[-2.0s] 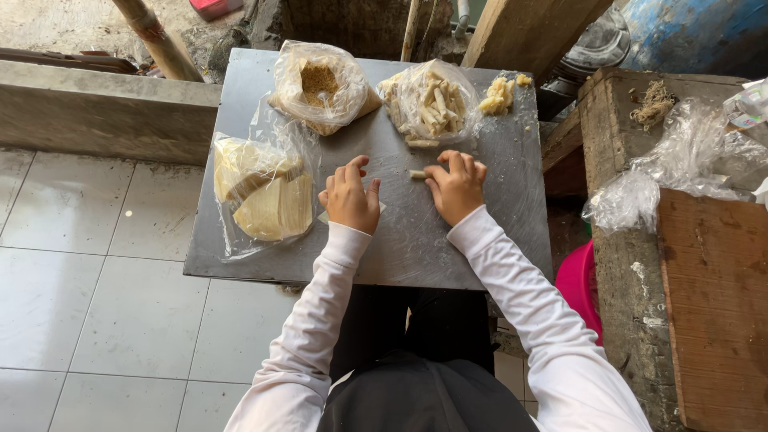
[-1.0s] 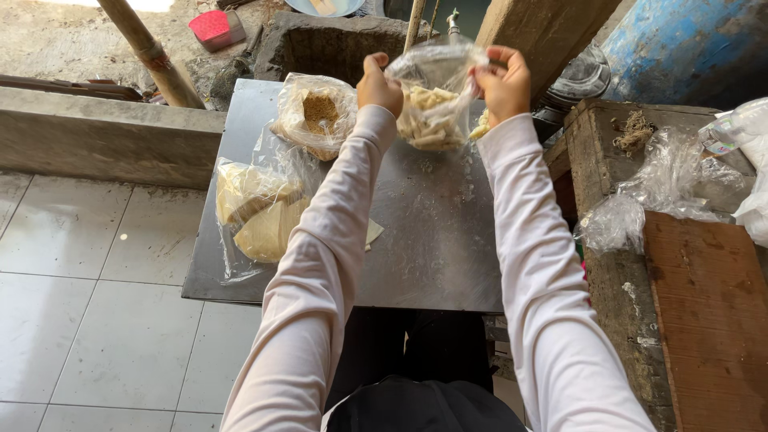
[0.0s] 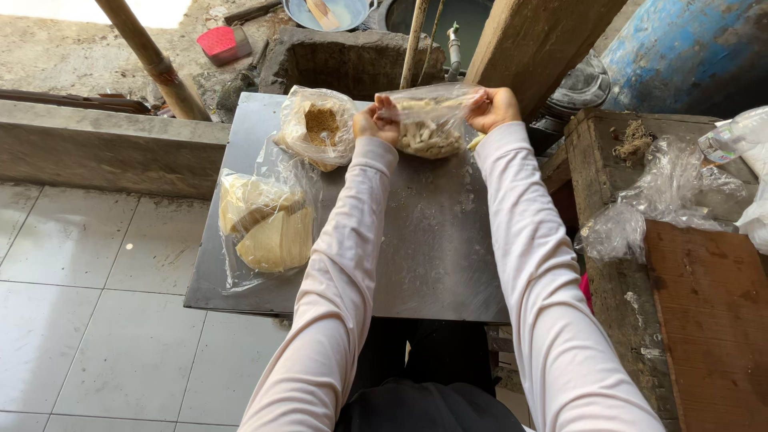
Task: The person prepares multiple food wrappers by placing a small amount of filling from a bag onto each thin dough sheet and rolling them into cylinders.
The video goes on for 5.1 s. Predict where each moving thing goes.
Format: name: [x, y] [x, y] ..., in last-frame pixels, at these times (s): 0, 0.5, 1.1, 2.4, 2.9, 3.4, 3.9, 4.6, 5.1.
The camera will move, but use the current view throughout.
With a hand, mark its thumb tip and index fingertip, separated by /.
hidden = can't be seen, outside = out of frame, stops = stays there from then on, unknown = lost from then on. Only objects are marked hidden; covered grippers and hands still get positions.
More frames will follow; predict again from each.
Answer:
triangular dough wrapper: hidden hidden [358, 235] [420, 224] [422, 232] stops
small stack of triangular dough wrappers: hidden hidden [353, 254] [348, 238] stops
small clear plastic spoon: hidden hidden hidden hidden hidden hidden hidden [330, 135] [334, 116]
left hand: [375, 98]/[379, 91] [405, 132]/[402, 125] [347, 260]/[333, 231] [422, 241]/[430, 224] [404, 235]/[398, 214] [406, 236]/[399, 216] [406, 235]/[398, 217] [406, 239]/[401, 232] [405, 245]/[400, 237]
right hand: [483, 82]/[473, 82] [470, 111]/[456, 114] [373, 252]/[360, 218] [495, 155]/[480, 143] [478, 199]/[457, 190] [442, 216]/[433, 207] [438, 214]/[432, 206] [331, 145]/[322, 116] [340, 105]/[338, 88]

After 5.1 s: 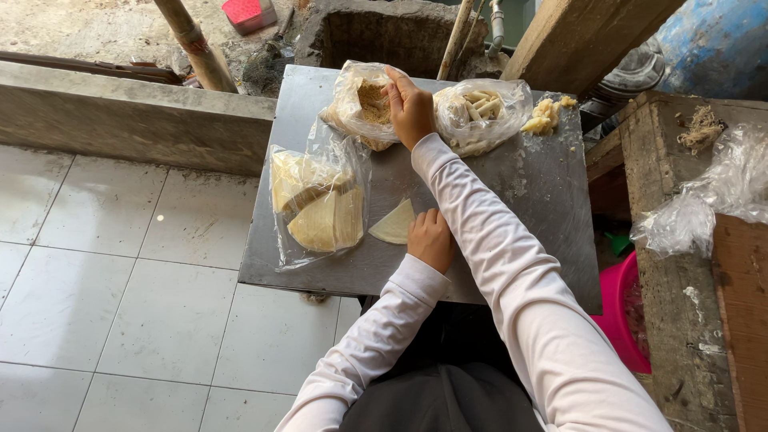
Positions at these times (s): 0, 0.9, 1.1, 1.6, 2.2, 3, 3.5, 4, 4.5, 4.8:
small clear plastic spoon: [383, 96] [418, 94] [472, 131] [480, 213] [491, 220] [398, 101] hidden hidden hidden hidden
left hand: [448, 231]/[444, 223] [454, 228]/[449, 207] [451, 229]/[445, 207] [445, 224]/[444, 203] [448, 224]/[449, 201] [451, 224]/[451, 201] [459, 222]/[461, 199] [463, 222]/[469, 202] [468, 232]/[473, 205] [465, 229]/[473, 205]
right hand: [390, 84]/[388, 67] [460, 83]/[454, 74] [512, 126]/[505, 114] [514, 203]/[507, 192] [523, 215]/[518, 202] [409, 85]/[412, 61] [499, 227]/[506, 206] [494, 233]/[501, 208] [490, 230]/[503, 203] [491, 226]/[503, 202]

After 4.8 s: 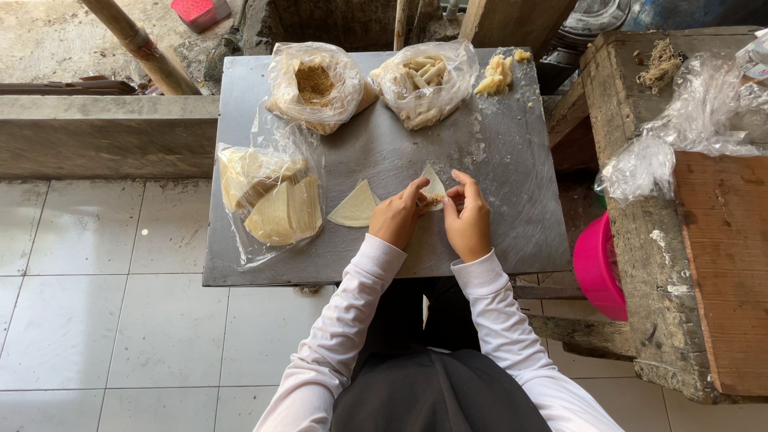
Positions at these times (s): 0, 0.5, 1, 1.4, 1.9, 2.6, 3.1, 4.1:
triangular dough wrapper: [433, 190] [427, 184] [422, 185] [422, 180] [424, 180] [425, 161] [418, 156] hidden
left hand: [422, 206]/[425, 180] [420, 193]/[420, 173] [416, 187]/[420, 165] [423, 188]/[404, 168] [419, 184]/[410, 166] [421, 155]/[394, 125] [357, 193]/[342, 174] [339, 201]/[321, 185]
right hand: [448, 198]/[456, 172] [428, 201]/[437, 164] [429, 192]/[428, 158] [425, 187]/[435, 158] [427, 182]/[432, 161] [429, 155]/[441, 132] [422, 158]/[424, 140] [358, 198]/[354, 175]

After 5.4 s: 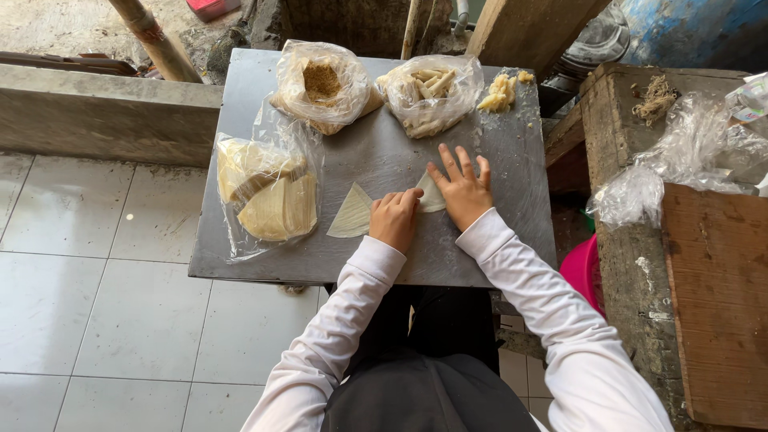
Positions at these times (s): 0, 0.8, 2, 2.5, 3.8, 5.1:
small clear plastic spoon: hidden hidden [342, 90] [361, 74] [455, 192] hidden
right hand: [446, 182]/[431, 166] [455, 158]/[437, 146] [358, 70]/[351, 81] [396, 64]/[382, 70] [485, 184]/[474, 185] [388, 117]/[397, 96]

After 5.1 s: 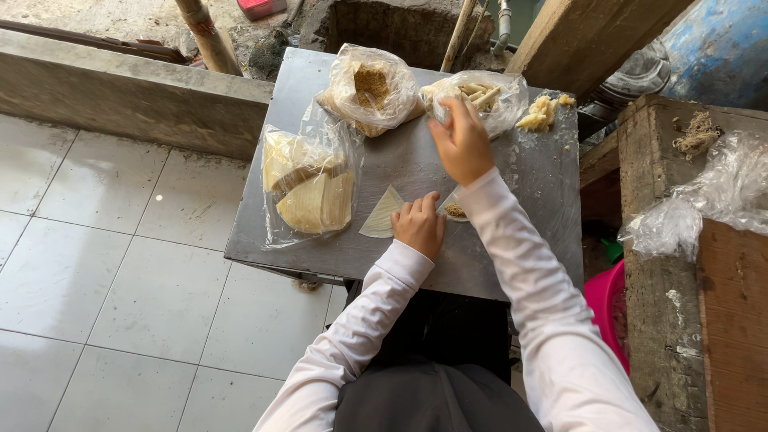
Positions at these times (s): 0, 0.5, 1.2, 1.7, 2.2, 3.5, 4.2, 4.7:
triangular dough wrapper: [454, 208] [454, 208] [462, 198] [464, 194] [457, 191] [460, 192] [461, 164] [464, 154]
left hand: [443, 217]/[437, 194] [442, 210]/[437, 186] [450, 204]/[453, 181] [456, 215]/[466, 194] [455, 196]/[454, 176] [461, 190]/[451, 174] [457, 156]/[435, 127] [393, 193]/[381, 173]
right hand: [431, 122]/[441, 103] [487, 214]/[494, 206] [475, 209]/[481, 203] [465, 210]/[466, 202] [458, 201]/[462, 194] [461, 191]/[472, 189] [467, 155]/[480, 150] [478, 173]/[467, 159]

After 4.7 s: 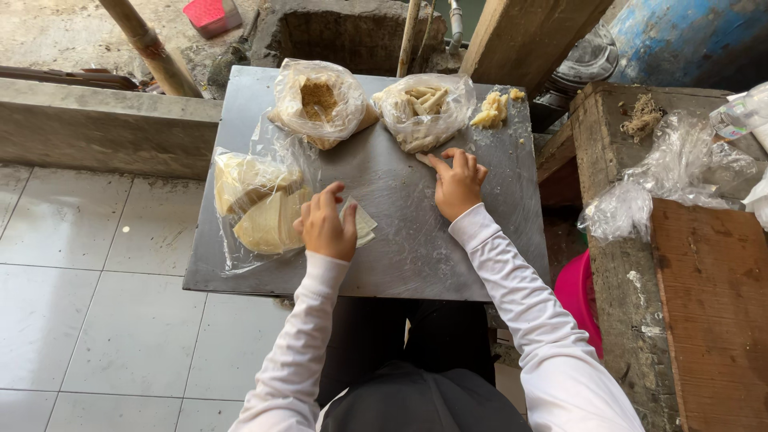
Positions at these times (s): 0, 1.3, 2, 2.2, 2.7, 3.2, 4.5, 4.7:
triangular dough wrapper: hidden [350, 220] [350, 220] [351, 224] [422, 213] [423, 217] [414, 227] hidden
left hand: [354, 205]/[340, 186] [334, 233]/[324, 209] [331, 234]/[319, 210] [340, 231]/[332, 206] [406, 204]/[407, 181] [413, 217]/[405, 195] [409, 229]/[406, 211] [405, 230]/[403, 213]
right hand: [440, 177]/[429, 163] [519, 143]/[506, 126] [502, 136]/[488, 125] [506, 138]/[489, 134] [482, 186]/[466, 179] [439, 198]/[423, 197] [327, 142]/[327, 109] [329, 106]/[331, 99]

